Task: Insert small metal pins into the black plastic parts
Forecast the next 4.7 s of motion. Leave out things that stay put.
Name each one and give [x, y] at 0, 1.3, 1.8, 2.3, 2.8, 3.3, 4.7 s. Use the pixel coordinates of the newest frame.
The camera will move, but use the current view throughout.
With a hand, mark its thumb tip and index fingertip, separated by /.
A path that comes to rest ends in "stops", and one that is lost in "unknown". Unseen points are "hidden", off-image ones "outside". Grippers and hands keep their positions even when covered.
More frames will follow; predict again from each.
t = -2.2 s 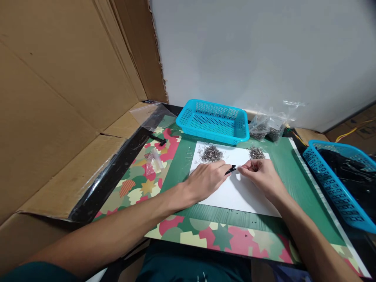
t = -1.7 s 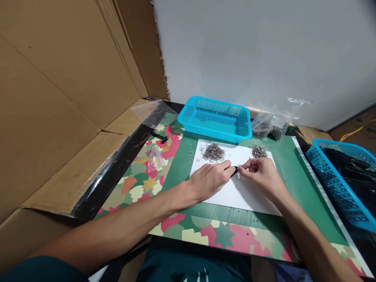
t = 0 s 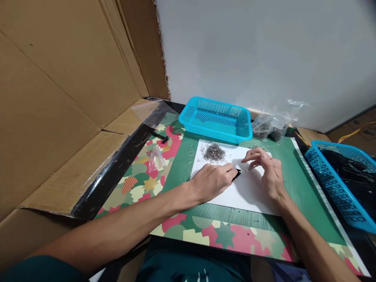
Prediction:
black plastic part: [236, 175] [231, 175] [214, 147] [216, 138] [215, 140] [217, 141] [223, 146]
left hand: [228, 177]/[232, 176] [234, 177]/[234, 175] [223, 149]/[223, 149] [220, 145]/[220, 147] [221, 150]/[221, 149] [221, 151]/[222, 150] [233, 154]/[227, 159]
right hand: [261, 153]/[244, 164] [249, 150]/[244, 171] [253, 130]/[236, 146] [228, 160]/[227, 162] [227, 163]/[226, 165] [233, 157]/[231, 162] [233, 154]/[231, 158]

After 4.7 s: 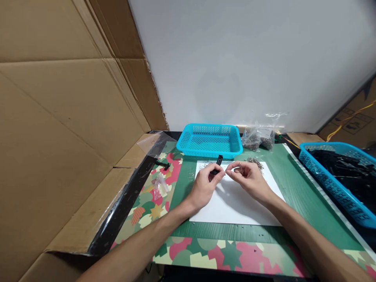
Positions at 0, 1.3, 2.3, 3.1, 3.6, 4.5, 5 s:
black plastic part: [217, 164] [229, 167] [230, 168] [231, 174] [238, 185] [232, 189] [228, 184]
thin metal pin: hidden hidden hidden hidden [244, 177] [236, 180] hidden
left hand: [226, 171]/[224, 176] [223, 172]/[231, 162] [226, 172]/[232, 167] [230, 179]/[228, 173] [233, 189]/[233, 184] [234, 190]/[235, 189] [231, 190]/[235, 189]
right hand: [227, 171]/[227, 174] [232, 178]/[230, 181] [229, 180]/[230, 185] [233, 173]/[232, 174] [239, 161]/[240, 177] [234, 165]/[240, 183] [230, 167]/[233, 181]

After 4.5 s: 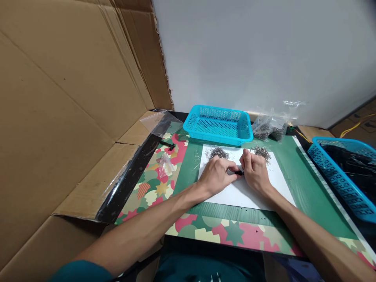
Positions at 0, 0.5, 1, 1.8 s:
black plastic part: [236, 173] [233, 169] [243, 163] [269, 141]
left hand: [239, 175]/[239, 174] [236, 174]/[239, 173] [235, 166]/[234, 161] [225, 152]/[232, 145]
right hand: [244, 150]/[246, 168] [239, 152]/[239, 166] [265, 137]/[261, 156] [276, 138]/[278, 143]

